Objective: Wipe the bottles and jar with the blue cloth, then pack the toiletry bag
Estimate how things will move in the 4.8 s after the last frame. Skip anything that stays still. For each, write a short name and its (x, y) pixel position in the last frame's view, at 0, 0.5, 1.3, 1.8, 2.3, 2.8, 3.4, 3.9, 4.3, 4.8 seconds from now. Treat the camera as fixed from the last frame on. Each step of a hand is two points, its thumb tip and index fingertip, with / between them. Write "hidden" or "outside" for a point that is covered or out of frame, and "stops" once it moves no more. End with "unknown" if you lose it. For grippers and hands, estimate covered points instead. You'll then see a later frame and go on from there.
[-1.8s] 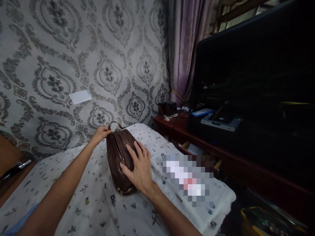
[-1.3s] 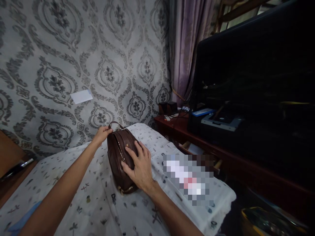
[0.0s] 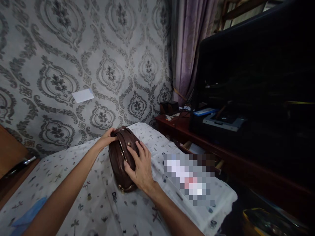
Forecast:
left hand: (121, 137)/(118, 133) (119, 135)/(118, 133) (116, 131)/(117, 133) (126, 126)/(123, 128) (127, 124)/(125, 129) (115, 131)/(110, 136) unknown
right hand: (127, 161)/(127, 147) (127, 161)/(127, 147) (127, 161)/(127, 148) (126, 161)/(126, 149) (127, 161)/(127, 148) (127, 161)/(128, 147) (128, 161)/(124, 151) (127, 161)/(125, 151) (130, 159)/(125, 151) (138, 151)/(139, 141)

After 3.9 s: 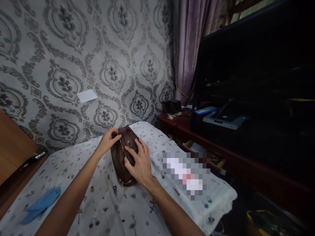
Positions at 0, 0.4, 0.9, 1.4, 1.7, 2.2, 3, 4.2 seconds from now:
left hand: (121, 135)/(118, 135) (122, 136)/(121, 134) (123, 139)/(122, 132) (134, 152)/(132, 138) (133, 152)/(132, 138) (129, 146)/(130, 137) (129, 126)/(127, 127) (123, 130)/(121, 131)
right hand: (127, 157)/(125, 147) (129, 155)/(125, 147) (137, 148)/(139, 139) (142, 145)/(140, 139) (142, 145)/(140, 139) (134, 159)/(132, 149) (134, 160)/(139, 146) (133, 158)/(137, 145)

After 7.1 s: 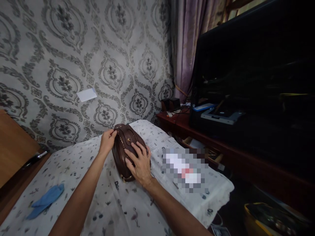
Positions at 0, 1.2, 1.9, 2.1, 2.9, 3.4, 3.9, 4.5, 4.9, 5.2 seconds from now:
left hand: (116, 131)/(118, 137) (129, 125)/(128, 129) (124, 133)/(122, 131) (119, 135)/(118, 139) (128, 137)/(131, 129) (132, 129)/(131, 134) (133, 137)/(132, 133) (121, 143)/(121, 145) (124, 145)/(129, 138) (135, 136)/(135, 137)
right hand: (128, 158)/(124, 150) (134, 152)/(145, 142) (130, 154)/(143, 140) (130, 154)/(141, 140) (137, 151)/(146, 141) (136, 151)/(144, 142) (134, 151)/(145, 142) (130, 155)/(145, 141) (135, 154)/(146, 143) (136, 155)/(145, 145)

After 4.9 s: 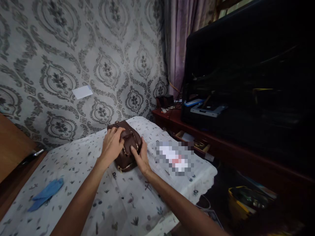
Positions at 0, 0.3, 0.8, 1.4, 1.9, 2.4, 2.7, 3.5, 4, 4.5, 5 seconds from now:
left hand: (121, 138)/(125, 131) (131, 130)/(131, 131) (134, 134)/(134, 135) (119, 137)/(117, 142) (122, 142)/(116, 148) (122, 144)/(118, 150) (125, 149)/(122, 154) (134, 139)/(134, 141) (126, 142)/(124, 143) (124, 152)/(123, 159) (126, 163)/(129, 165)
right hand: (131, 147)/(141, 136) (132, 147)/(141, 138) (131, 147)/(139, 139) (128, 150)/(139, 138) (126, 151)/(141, 138) (125, 151)/(141, 138) (128, 150)/(140, 137) (133, 145)/(141, 138) (126, 151)/(140, 137) (127, 151)/(140, 137) (133, 148)/(138, 136)

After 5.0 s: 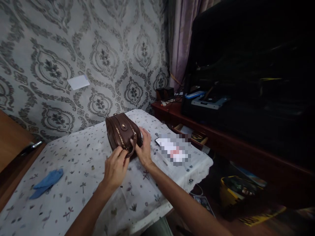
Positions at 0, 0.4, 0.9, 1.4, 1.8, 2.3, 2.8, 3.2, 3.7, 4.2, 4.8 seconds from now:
left hand: (125, 154)/(128, 156) (127, 154)/(131, 152) (133, 148)/(137, 139) (132, 133)/(133, 134) (133, 132)/(133, 135) (133, 131)/(132, 134) (134, 134)/(134, 138) (134, 136)/(135, 138) (134, 136)/(135, 137) (134, 135)/(135, 136) (133, 133)/(134, 135)
right hand: (132, 139)/(137, 128) (132, 139)/(131, 133) (137, 142)/(137, 133) (135, 143)/(141, 133) (131, 140)/(138, 134) (134, 138)/(137, 135) (135, 137)/(136, 137) (132, 142)/(137, 134) stops

